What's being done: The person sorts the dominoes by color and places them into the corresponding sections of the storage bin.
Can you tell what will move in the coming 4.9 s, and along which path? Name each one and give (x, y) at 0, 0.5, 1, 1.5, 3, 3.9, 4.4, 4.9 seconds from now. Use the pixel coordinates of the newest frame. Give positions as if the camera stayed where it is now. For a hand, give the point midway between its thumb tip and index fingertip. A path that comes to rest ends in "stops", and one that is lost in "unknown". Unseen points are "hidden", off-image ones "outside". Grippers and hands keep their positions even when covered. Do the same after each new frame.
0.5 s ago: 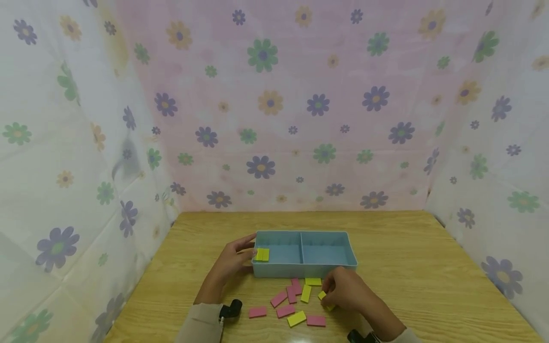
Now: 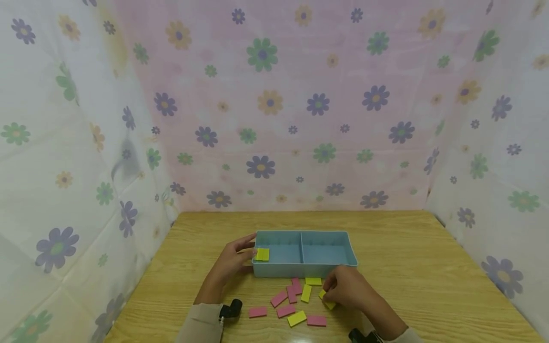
yellow domino: (327, 300) (326, 296) (326, 284) (323, 271) (308, 247) (296, 242) (291, 242) (283, 244)
right hand: (329, 298) (329, 293) (330, 283) (327, 269) (313, 243) (302, 239) (296, 241) (290, 245)

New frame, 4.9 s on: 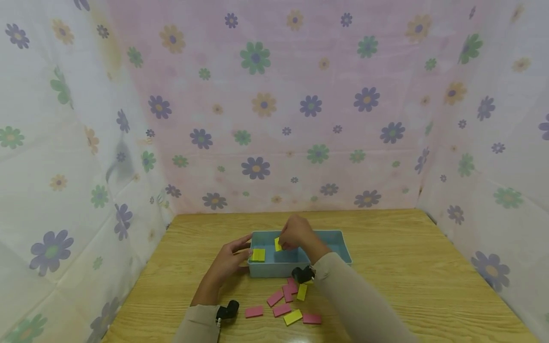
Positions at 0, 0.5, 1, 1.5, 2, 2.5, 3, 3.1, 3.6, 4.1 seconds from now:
yellow domino: (279, 244) (275, 248) (274, 251) (271, 253) stops
right hand: (285, 244) (283, 247) (285, 251) (280, 251) (280, 246) (279, 238) (278, 235) (278, 236) (282, 242) (307, 247)

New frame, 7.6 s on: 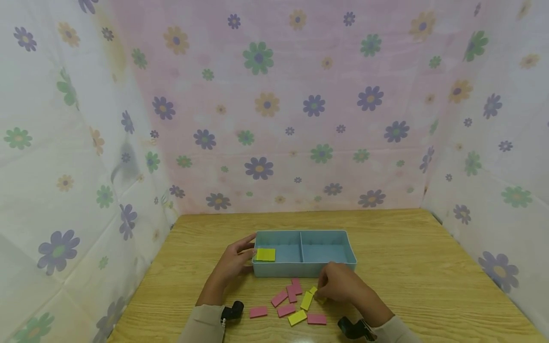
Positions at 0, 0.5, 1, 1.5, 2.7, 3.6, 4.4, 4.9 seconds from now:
yellow domino: (316, 293) (316, 293) (316, 294) (317, 295) (313, 275) (304, 257) (293, 241) (289, 237)
right hand: (323, 298) (321, 296) (321, 297) (321, 294) (317, 274) (308, 255) (298, 240) (294, 236)

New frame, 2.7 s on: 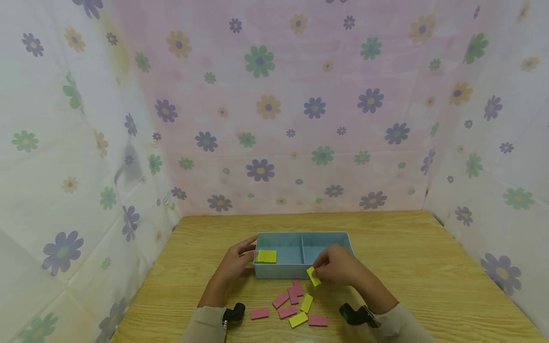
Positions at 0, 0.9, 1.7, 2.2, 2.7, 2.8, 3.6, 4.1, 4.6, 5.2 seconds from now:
yellow domino: (314, 276) (305, 258) (294, 242) (290, 238) (285, 241) (285, 242) (280, 251) (279, 254) stops
right hand: (318, 276) (309, 257) (299, 241) (295, 238) (292, 241) (292, 243) (291, 251) (289, 253) (288, 243) (282, 237)

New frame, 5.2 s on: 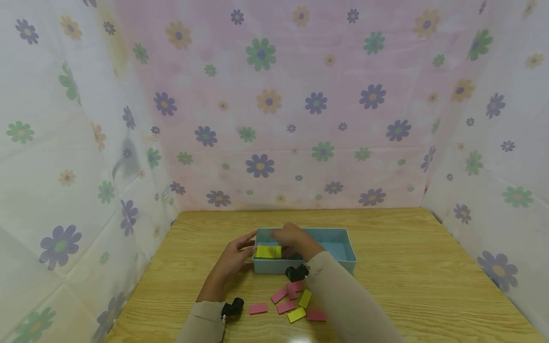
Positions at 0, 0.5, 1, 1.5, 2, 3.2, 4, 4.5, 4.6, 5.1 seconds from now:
right hand: (281, 233) (280, 234) (279, 233) (294, 238) (312, 252) (317, 292) (315, 297) (318, 294) (318, 294) (316, 299)

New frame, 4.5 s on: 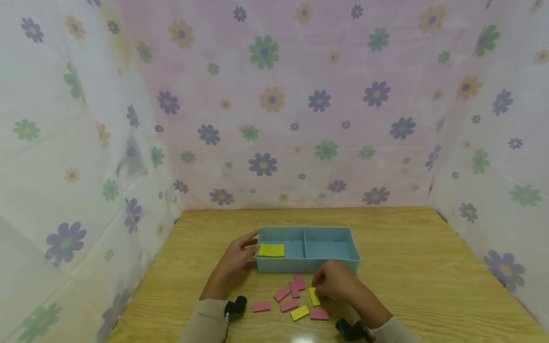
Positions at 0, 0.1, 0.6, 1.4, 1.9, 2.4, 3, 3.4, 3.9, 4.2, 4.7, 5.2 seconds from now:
yellow domino: (314, 296) (315, 296) (315, 296) (314, 295) (313, 295) (313, 293) (312, 285) (310, 272) (307, 256) (304, 253) (298, 245) (295, 243)
right hand: (321, 293) (321, 293) (319, 298) (319, 298) (318, 298) (318, 293) (317, 284) (315, 271) (310, 254) (307, 250) (302, 242) (299, 242)

